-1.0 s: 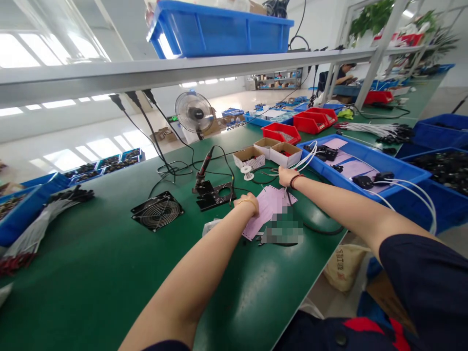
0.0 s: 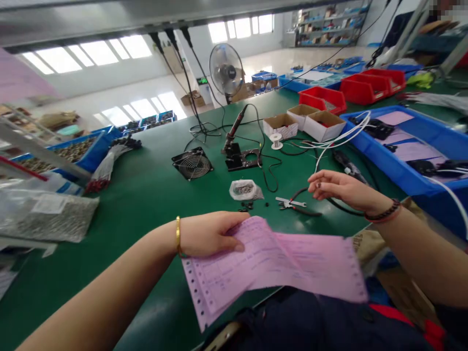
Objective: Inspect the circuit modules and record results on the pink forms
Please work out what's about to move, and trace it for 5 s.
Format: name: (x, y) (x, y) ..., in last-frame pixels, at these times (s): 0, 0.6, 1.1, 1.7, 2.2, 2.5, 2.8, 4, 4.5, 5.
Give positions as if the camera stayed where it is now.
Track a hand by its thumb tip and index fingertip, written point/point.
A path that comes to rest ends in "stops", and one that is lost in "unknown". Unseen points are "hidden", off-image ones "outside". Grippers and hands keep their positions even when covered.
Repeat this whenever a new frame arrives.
pink paper form: (285, 259) (240, 264) (247, 251) (248, 222) (237, 217) (193, 210) (109, 163) (15, 92) (16, 88) (15, 87)
pink paper form: hidden hidden (246, 289) (235, 285) (216, 294) hidden hidden hidden hidden hidden
left hand: (242, 249)/(249, 245) (210, 265)/(227, 258) (214, 268)/(219, 275) (231, 277)/(238, 259) (237, 265)/(234, 250) (164, 216)/(167, 209) (85, 167)/(69, 162) unknown
right hand: (311, 183)/(307, 182) (276, 245)/(272, 228) (275, 227)/(276, 230) (276, 209)/(281, 206) (267, 207)/(274, 204) (224, 196)/(233, 196) (128, 132)/(135, 130) outside outside outside

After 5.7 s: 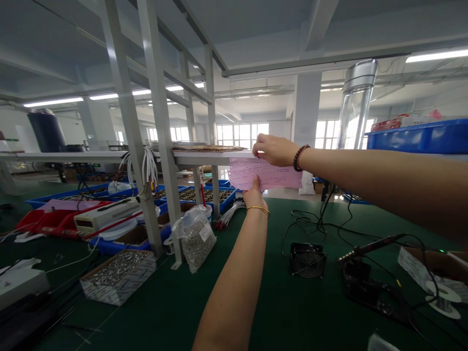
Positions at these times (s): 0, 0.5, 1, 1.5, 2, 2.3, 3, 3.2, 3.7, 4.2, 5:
pink paper form: (265, 174) (264, 173) (265, 173) (270, 184) stops
left hand: (257, 175)/(250, 175) (257, 172)/(250, 169) (256, 171)/(250, 168) (266, 214)/(259, 209) outside outside outside outside outside outside outside
right hand: (259, 155)/(257, 157) (267, 160)/(266, 161) (266, 161)/(266, 163) (329, 241)/(319, 231) unknown

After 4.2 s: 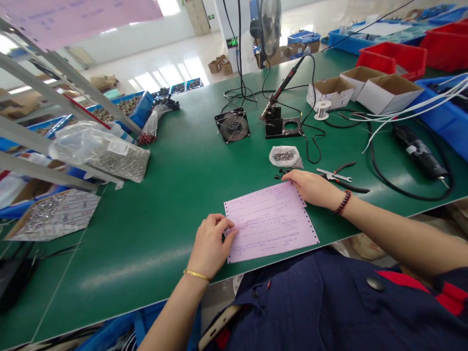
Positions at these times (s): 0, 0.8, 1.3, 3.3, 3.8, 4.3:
pink paper form: (263, 203) (256, 191) (256, 197) (151, 249) outside hidden
pink paper form: (272, 235) (262, 216) (262, 220) (189, 264) outside hidden
left hand: (233, 231)/(233, 230) (227, 217)/(226, 223) (229, 220)/(224, 225) (132, 303)/(138, 294) outside unknown
right hand: (294, 182)/(279, 182) (291, 178)/(281, 175) (283, 184)/(276, 174) unknown

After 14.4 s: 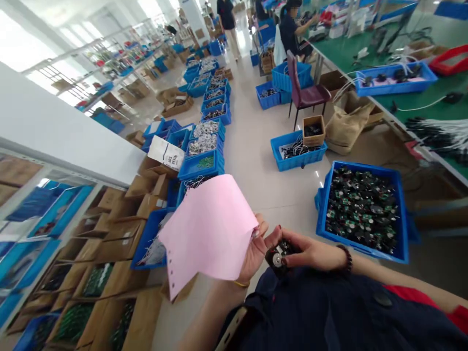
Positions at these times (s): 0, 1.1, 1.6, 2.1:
pink paper form: (208, 229) (186, 125) hidden hidden
black circuit module: (279, 255) (219, 119) (215, 97) (217, 86)
left hand: (250, 219)/(244, 223) (192, 119)/(199, 126) unknown
right hand: (283, 265)/(275, 248) (221, 118)/(224, 115) (216, 96)/(218, 95) (216, 83)/(221, 86)

